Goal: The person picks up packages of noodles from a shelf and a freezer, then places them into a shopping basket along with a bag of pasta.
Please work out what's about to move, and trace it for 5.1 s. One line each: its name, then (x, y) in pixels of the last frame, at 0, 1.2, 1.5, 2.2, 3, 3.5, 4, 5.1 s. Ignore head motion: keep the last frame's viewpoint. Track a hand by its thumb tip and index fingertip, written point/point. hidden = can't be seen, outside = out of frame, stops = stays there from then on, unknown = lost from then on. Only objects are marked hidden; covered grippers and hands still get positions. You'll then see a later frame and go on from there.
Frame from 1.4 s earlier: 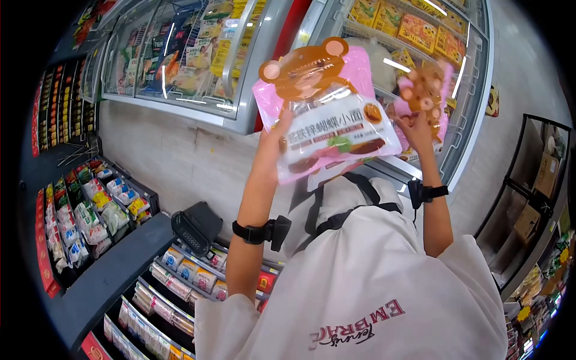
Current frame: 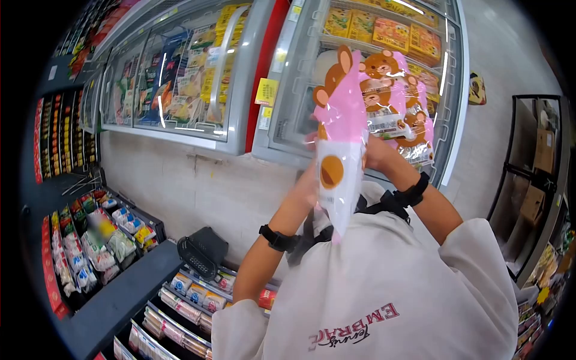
pink bear noodle bag: (340, 139) (336, 132) (338, 134) (305, 99) (316, 106) (309, 103) (333, 70) (333, 70)
pink bear noodle bag: (414, 97) (414, 97) (414, 97) (414, 97) (395, 100) (384, 101) (451, 138) (339, 121)
left hand: (307, 137)/(342, 139) (275, 194)/(295, 159) (268, 203)/(292, 166) (266, 141)/(274, 126) (260, 168)/(275, 144) (277, 143)/(279, 122) (356, 157)/(351, 117) (295, 139)/(293, 125)
right hand: (339, 134)/(321, 116) (401, 116)/(400, 85) (413, 124)/(409, 90) (407, 108)/(406, 107) (388, 116)/(401, 112) (400, 121)/(409, 115) (411, 129)/(394, 134) (427, 131)/(399, 132)

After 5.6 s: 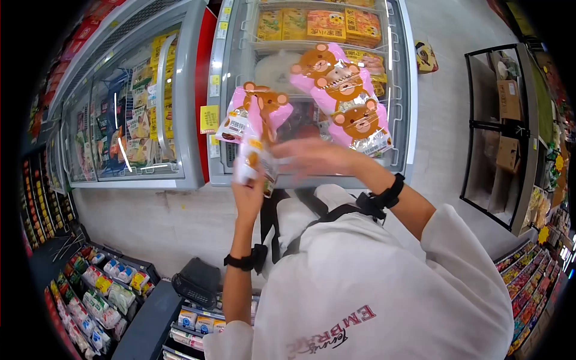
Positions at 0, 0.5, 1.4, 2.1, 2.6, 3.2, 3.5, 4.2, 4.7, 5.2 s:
pink bear noodle bag: (259, 144) (254, 130) hidden (250, 112) (250, 112) hidden hidden hidden hidden hidden
pink bear noodle bag: (362, 128) (362, 130) (275, 156) (246, 142) (243, 135) hidden hidden hidden (234, 138) (234, 138)
pink bear noodle bag: (344, 90) (344, 90) hidden (348, 98) (344, 109) (256, 124) (267, 144) (273, 143) (334, 132) (315, 136)
pink bear noodle bag: (320, 66) (320, 66) (320, 66) (320, 66) (320, 66) (320, 66) (320, 66) (320, 66) (339, 59) (369, 51)
left hand: (268, 173)/(249, 151) (237, 154)/(235, 155) (249, 176)/(264, 166) (270, 155)/(246, 134) (263, 152)/(239, 133) (263, 159)/(255, 138) (239, 176)/(252, 169) (252, 163)/(261, 155) (333, 160)/(331, 137) (321, 119)/(314, 104)
right hand: (299, 143)/(286, 141) (374, 139)/(387, 133) (324, 153)/(324, 120) (356, 110)/(379, 97) (356, 123)/(357, 120) (291, 184)/(280, 146) (304, 141)/(309, 95) (324, 117)/(324, 100) (347, 93)/(369, 73) (362, 88)/(371, 75)

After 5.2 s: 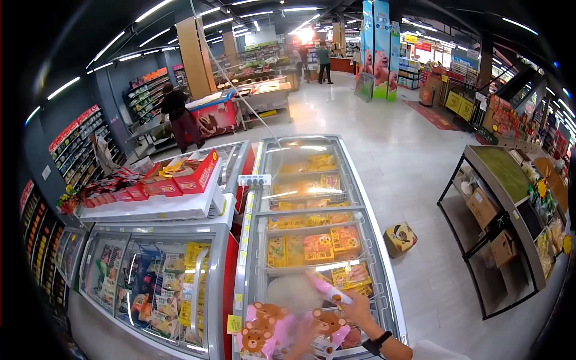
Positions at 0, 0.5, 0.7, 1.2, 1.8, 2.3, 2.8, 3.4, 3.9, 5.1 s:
pink bear noodle bag: (256, 340) (256, 340) (256, 340) (256, 340) (256, 340) (260, 342) (267, 335) (269, 330) (263, 327) hidden
pink bear noodle bag: (329, 290) (282, 331) (273, 343) outside (302, 351) (299, 335) (315, 330) (322, 323) (293, 325) (259, 312)
left hand: (317, 327)/(311, 318) (273, 336)/(277, 338) (271, 350)/(278, 345) outside outside/(269, 353) (251, 354)/(240, 344) (252, 349)/(247, 340) (260, 353)/(254, 344) (261, 337)/(259, 333) (258, 332)/(250, 325)
right hand: (336, 305)/(341, 295) (321, 339)/(328, 315) (324, 343)/(324, 318) outside/(311, 343) (333, 347)/(331, 331) (309, 341)/(319, 330) (333, 330)/(334, 330) (340, 331)/(342, 326) (316, 334)/(314, 328) (278, 330)/(285, 315)

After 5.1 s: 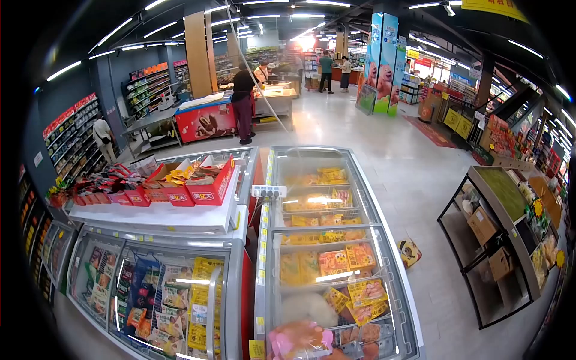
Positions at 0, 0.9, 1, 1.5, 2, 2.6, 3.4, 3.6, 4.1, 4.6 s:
pink bear noodle bag: (304, 342) (326, 331) (323, 335) (315, 348) (318, 347) (310, 322) (311, 356) (315, 358) (318, 341) (331, 337)
left hand: (292, 358)/(279, 350) (302, 352)/(281, 333) (303, 351)/(288, 334) (309, 359)/(291, 335) outside/(298, 335) (301, 336)/(291, 324) outside outside outside/(290, 358) outside/(279, 355)
right hand: (315, 355)/(317, 338) (329, 349)/(342, 325) (327, 349)/(339, 326) (329, 358)/(332, 334) (330, 359)/(336, 331) (322, 331)/(332, 315) outside/(326, 359) outside (330, 352)/(330, 347) (345, 350)/(342, 343)

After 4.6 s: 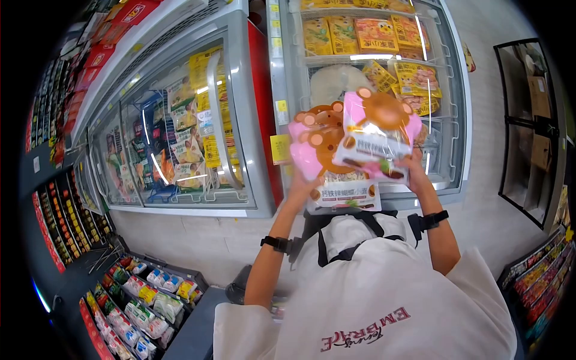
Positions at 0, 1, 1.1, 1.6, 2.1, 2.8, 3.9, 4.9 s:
pink bear noodle bag: (378, 135) (340, 156) (342, 157) (324, 142) (324, 139) (396, 236) (444, 330) (453, 338)
left hand: (322, 177)/(308, 157) (315, 172)/(306, 154) (319, 173)/(308, 155) (305, 163)/(300, 153) (306, 153)/(310, 148) (354, 207)/(353, 206) (453, 321)/(446, 317) (458, 338)/(457, 337)
right hand: (395, 159)/(390, 146) (359, 170)/(359, 150) (360, 168)/(359, 150) (347, 151)/(355, 115) (347, 140)/(347, 129) (395, 247)/(414, 222) (436, 333)/(435, 325) (431, 337)/(430, 335)

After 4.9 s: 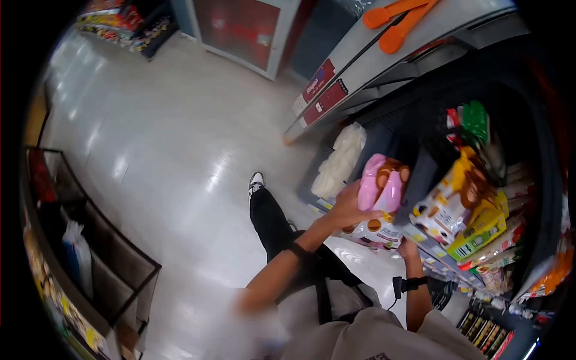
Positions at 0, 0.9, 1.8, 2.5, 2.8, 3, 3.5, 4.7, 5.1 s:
pink bear noodle bag: (382, 198) (394, 157) (388, 159) (387, 186) (384, 183) (376, 184) stops
left hand: (379, 213)/(370, 180) (387, 157)/(387, 122) (384, 157)/(382, 125) (351, 138)/(355, 130) (320, 198)/(326, 188) (316, 238)/(320, 227) (256, 329)/(259, 321) outside outside
right hand: (406, 229)/(401, 223) (401, 192)/(416, 186) (375, 197)/(396, 195) (369, 209)/(393, 203) (370, 208)/(389, 206) (371, 220)/(386, 213) (346, 236)/(360, 216) outside unknown

